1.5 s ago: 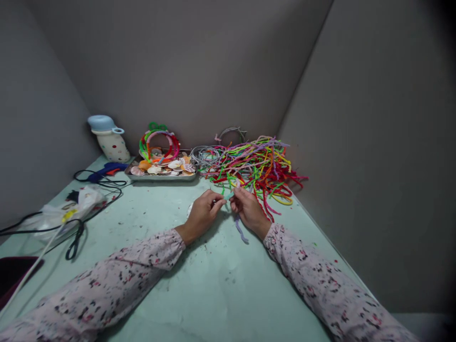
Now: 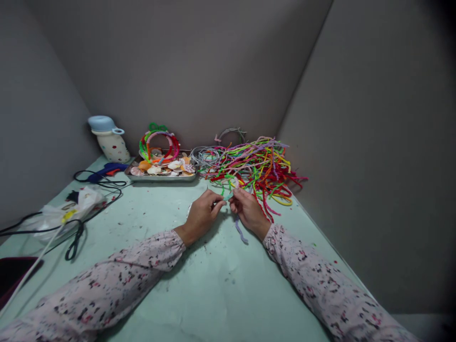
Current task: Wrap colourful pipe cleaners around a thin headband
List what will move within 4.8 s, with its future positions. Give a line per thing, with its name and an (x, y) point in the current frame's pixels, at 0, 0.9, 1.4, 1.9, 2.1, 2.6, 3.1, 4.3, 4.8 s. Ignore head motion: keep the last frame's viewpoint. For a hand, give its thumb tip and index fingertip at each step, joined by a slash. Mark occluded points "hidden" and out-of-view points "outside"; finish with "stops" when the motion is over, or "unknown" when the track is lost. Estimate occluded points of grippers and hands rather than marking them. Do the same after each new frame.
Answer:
left hand: (224, 202)/(225, 201) (223, 204)/(223, 204) (223, 203)/(223, 203) (223, 204)/(223, 202) (222, 204)/(222, 203) (222, 203)/(221, 201) (224, 203)/(222, 204) (223, 197)/(220, 208) (219, 194)/(220, 203)

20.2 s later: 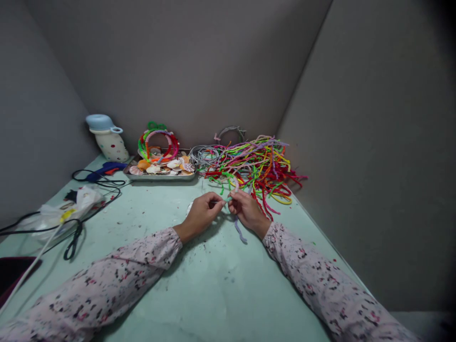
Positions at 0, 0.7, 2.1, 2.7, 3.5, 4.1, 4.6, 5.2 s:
left hand: (224, 202)/(223, 205) (223, 201)/(223, 202) (223, 201)/(223, 200) (222, 201)/(223, 197) (221, 201)/(222, 201) (220, 201)/(224, 198) stops

